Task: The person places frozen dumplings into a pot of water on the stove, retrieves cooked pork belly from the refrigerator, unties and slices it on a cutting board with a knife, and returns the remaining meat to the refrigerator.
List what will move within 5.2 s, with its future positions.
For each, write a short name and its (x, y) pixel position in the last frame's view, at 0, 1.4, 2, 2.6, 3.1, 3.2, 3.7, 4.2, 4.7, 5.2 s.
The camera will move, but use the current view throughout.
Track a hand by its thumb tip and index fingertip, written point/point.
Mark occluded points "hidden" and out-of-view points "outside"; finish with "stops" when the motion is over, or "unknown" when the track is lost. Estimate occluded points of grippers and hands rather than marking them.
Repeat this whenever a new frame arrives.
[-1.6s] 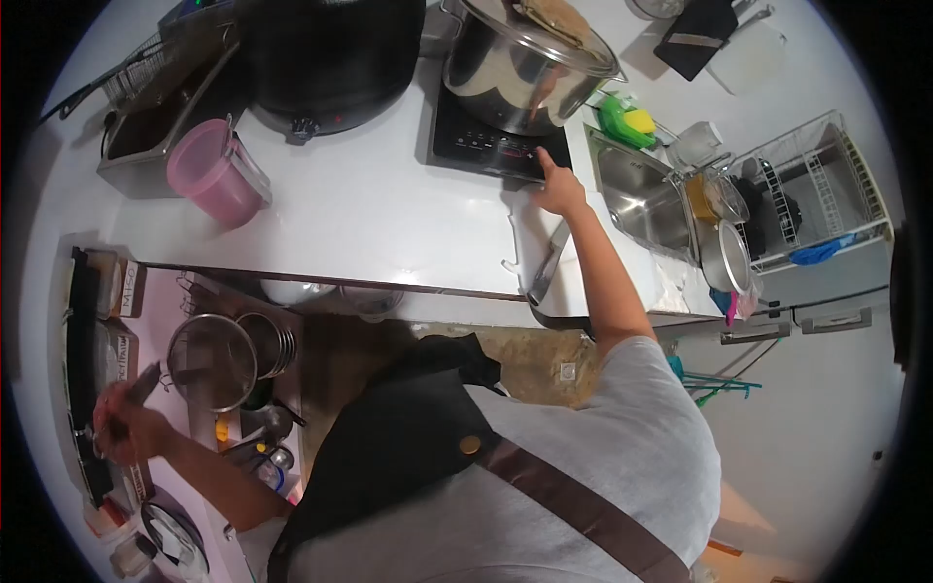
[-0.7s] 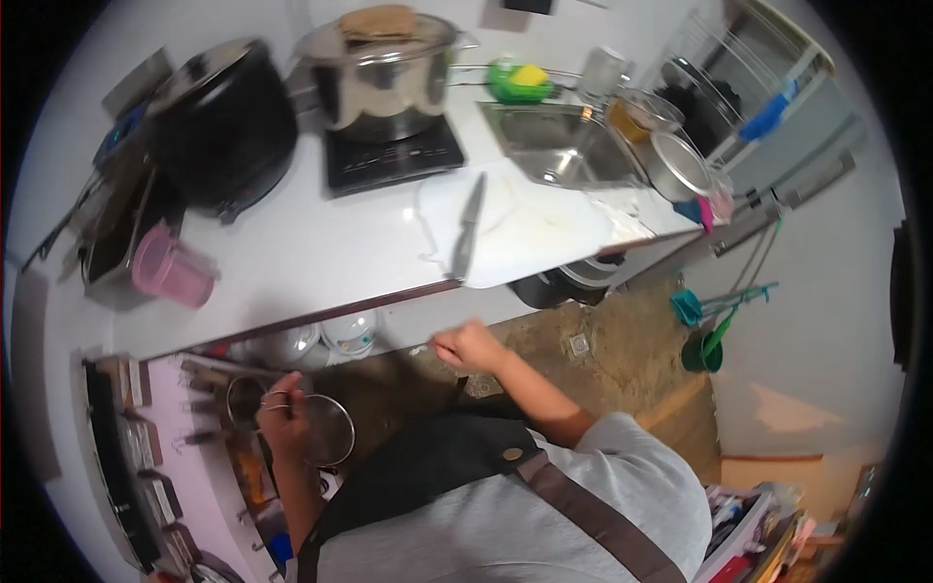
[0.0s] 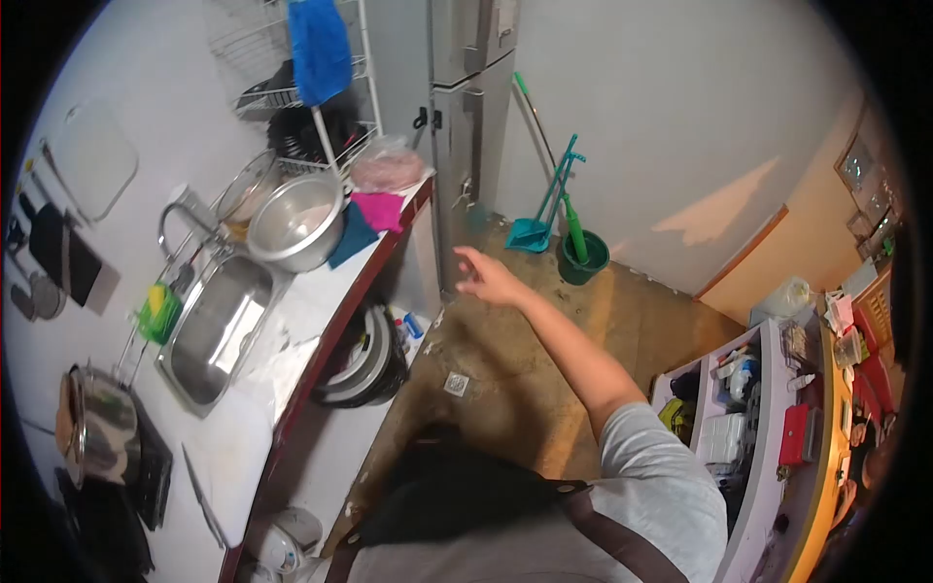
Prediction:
wire noodle strainer with wooden handle: hidden (499, 203) (478, 125) (536, 57) (528, 48) (528, 48) (525, 52) (530, 48) (523, 83) (520, 96)
upper freezer door: (475, 35) (588, 26) (577, 28) stops
white frozen dumpling: hidden hidden hidden (439, 8) (496, 28) (508, 69) (503, 68) (497, 68) (491, 68) (495, 86)
white frozen dumpling: hidden hidden hidden (443, 2) (493, 22) hidden hidden hidden (491, 61) (497, 77)
left hand: (370, 501)/(370, 501) (464, 193)/(456, 200) (511, 87)/(484, 91) (516, 30)/(503, 26) (487, 19)/(477, 27) (489, 20)/(477, 26) (493, 29)/(481, 35) (506, 29)/(491, 36) (519, 74)/(478, 78) (503, 92)/(492, 87)
right hand: (458, 286)/(458, 258) (654, 81)/(653, 77) (453, 14)/(439, 14) (447, 6)/(436, 2) (501, 29)/(488, 26) (513, 67)/(503, 69) (514, 123)/(507, 130) (515, 136)/(506, 145) (499, 70)/(485, 61) (504, 80)/(494, 78)

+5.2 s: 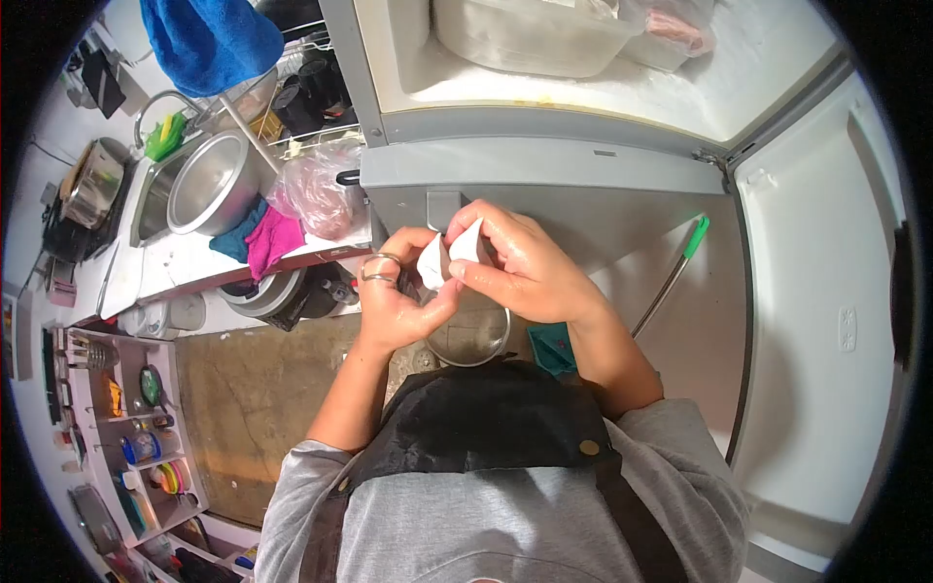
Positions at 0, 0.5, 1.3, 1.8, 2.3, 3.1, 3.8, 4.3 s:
wire noodle strainer with wooden handle: (466, 329) (438, 336) (423, 333) (431, 313) (425, 323) (438, 332) (429, 338) (443, 345)
white frozen dumpling: (432, 262) (419, 279) (373, 309) (391, 317) hidden hidden hidden hidden
white frozen dumpling: (466, 245) (455, 274) (481, 302) hidden hidden hidden hidden hidden
clump of frozen dumplings: hidden hidden hidden hidden hidden hidden (597, 5) outside
left hand: (455, 284)/(443, 252) (440, 292)/(429, 271) (388, 322)/(380, 307) (404, 327)/(400, 307) (438, 325)/(417, 279) (416, 309)/(406, 288) (410, 311)/(397, 292) (419, 316)/(410, 285)
right hand: (459, 271)/(458, 241) (445, 300)/(443, 270) (475, 329)/(468, 315) (424, 346)/(407, 328) (433, 340)/(413, 325) outside (590, 10)/(593, 17) outside

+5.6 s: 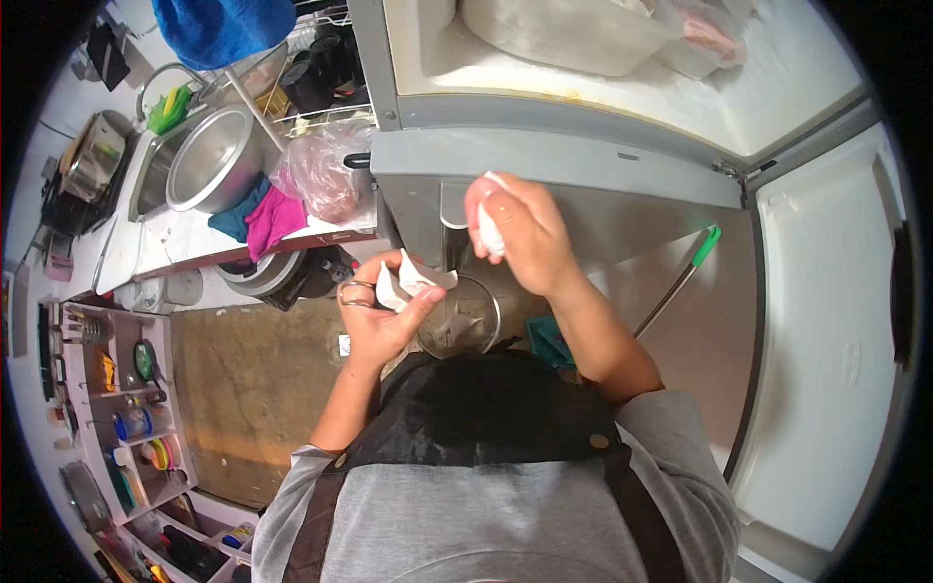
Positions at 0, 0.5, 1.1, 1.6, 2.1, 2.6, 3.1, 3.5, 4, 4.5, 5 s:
wire noodle strainer with wooden handle: (458, 316) (471, 335) (414, 328) (372, 314) (346, 329) (329, 373) (287, 452) (242, 482) (88, 392) (75, 357) (32, 309)
upper freezer door: (828, 350) (828, 350) (828, 350) (828, 350) (828, 350) (855, 328) (672, 87) (496, 6) hidden hidden hidden
clump of frozen dumplings: (411, 281) (433, 289) hidden hidden hidden hidden hidden hidden hidden hidden hidden
left hand: (442, 293)/(412, 264) (459, 329)/(421, 273) (293, 339)/(319, 263) (265, 316)/(282, 263) (289, 298)/(315, 298) (292, 362)/(289, 356) (246, 451)/(254, 448) (218, 476)/(226, 475) (75, 393)/(85, 404) (69, 352)/(70, 352) (25, 320)/(26, 317)
right hand: (478, 200)/(473, 224) (442, 315)/(460, 272) outside (392, 337)/(378, 326) (800, 452)/(821, 438) (782, 515)/(793, 513) (594, 501)/(638, 362) (182, 165)/(170, 133) (64, 349)/(62, 345) (41, 255)/(42, 252) (40, 326)/(38, 321)

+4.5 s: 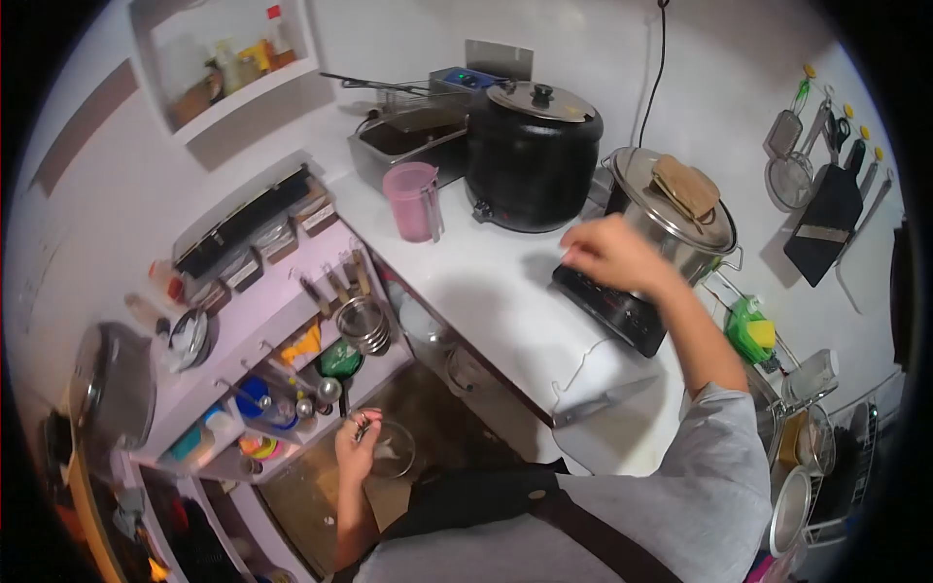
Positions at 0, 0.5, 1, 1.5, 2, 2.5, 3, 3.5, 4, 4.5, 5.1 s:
wire noodle strainer with wooden handle: (388, 447) (370, 255) (679, 378) (774, 440) (766, 196) (751, 208) (740, 187) stops
steel pot lid: (675, 200) (675, 200) (675, 200) (677, 207) (678, 164) (678, 196) (677, 213) (676, 198) stops
brown pot holder: (685, 188) (685, 188) (690, 193) (683, 186) (666, 137) (684, 171) (691, 195) (687, 186) stops
left hand: (375, 421)/(376, 421) (369, 301)/(367, 280) (675, 168)/(684, 161) (675, 177)/(699, 176) (663, 139)/(680, 129) (676, 164)/(695, 159) (679, 185)/(703, 179) (660, 286)/(660, 280) (543, 505)/(545, 503) (706, 532)/(708, 530) (716, 528)/(720, 525)
right hand: (571, 258)/(569, 249) (363, 321)/(359, 294) (695, 418)/(746, 402) (838, 393)/(846, 405) (839, 248)/(842, 250) (761, 183)/(770, 179) (761, 190)/(766, 182) (659, 553)/(652, 560) (647, 537)/(648, 539) (673, 580)/(673, 578) (681, 582)/(679, 580)

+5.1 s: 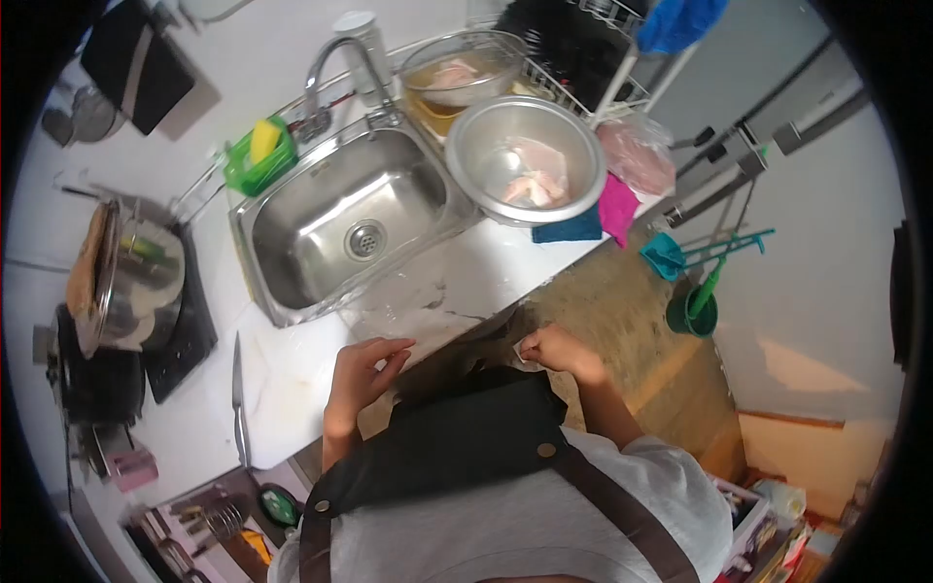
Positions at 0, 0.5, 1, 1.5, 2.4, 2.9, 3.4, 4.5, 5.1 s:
lower refrigerator door: (717, 189) (717, 189) (717, 189) (730, 183) (775, 255) (784, 235) (784, 235) (716, 238) (707, 194)
steel bowl of cooked meat: hidden hidden hidden hidden (709, 107) (697, 100) (697, 106) (574, 380) (225, 505)
piece of cooked pork belly: hidden hidden hidden hidden hidden hidden hidden (598, 351) (229, 483)
left hand: (404, 354)/(407, 342) (318, 408)/(316, 399) (370, 372)/(371, 365) (689, 303)/(691, 298) (695, 134)/(689, 121) (685, 101)/(683, 110) (686, 120)/(685, 118) (591, 434)/(583, 418) (267, 544)/(269, 529)
right hand: (525, 356)/(523, 353) (462, 356)/(464, 353) (675, 218)/(679, 222) (741, 193)/(742, 187) (758, 325)/(759, 327) (701, 310)/(698, 311) (726, 342)/(723, 343) (784, 211)/(774, 202) (608, 278)/(617, 281)

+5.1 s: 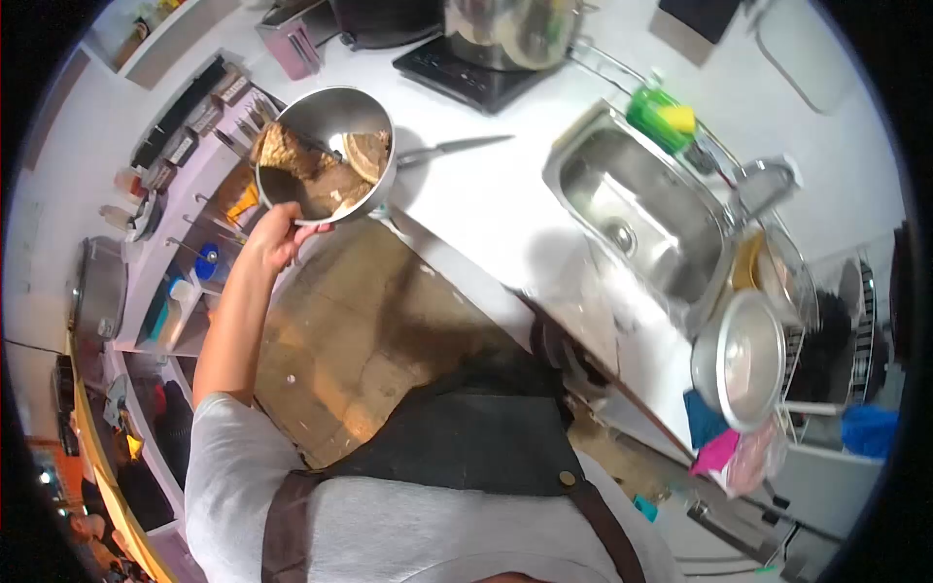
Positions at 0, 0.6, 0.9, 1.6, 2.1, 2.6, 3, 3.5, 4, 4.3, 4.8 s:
steel bowl of cooked meat: (327, 154) (352, 92) (345, 80) stops
piece of cooked pork belly: (366, 154) (371, 90) (354, 71) (356, 62) (357, 54) (446, 146) (436, 141) (435, 138) (435, 149) (423, 168) (408, 156)
steel kitchen knife: (449, 147) (449, 147) (449, 147) (449, 147) (451, 148) (501, 226) (498, 244) (498, 241) (484, 202) (501, 191) (475, 157)
left hand: (300, 210)/(315, 210) (309, 97)/(311, 112) (346, 73)/(347, 55) (383, 90)/(379, 81) (351, 73)/(360, 40) (440, 155)/(458, 125) (443, 140)/(464, 131) (438, 134)/(432, 120) (434, 148)/(431, 130) (409, 181)/(419, 152) (402, 180)/(407, 139)
right hand: (639, 473)/(635, 483) (516, 357)/(513, 366) (463, 347)/(464, 355) (407, 184)/(421, 180) (417, 157)/(442, 152) (485, 238)/(494, 231) (478, 264)/(488, 256) (474, 255)/(484, 253) (465, 226)/(474, 242) (495, 229)/(514, 222) (407, 155)/(417, 135)

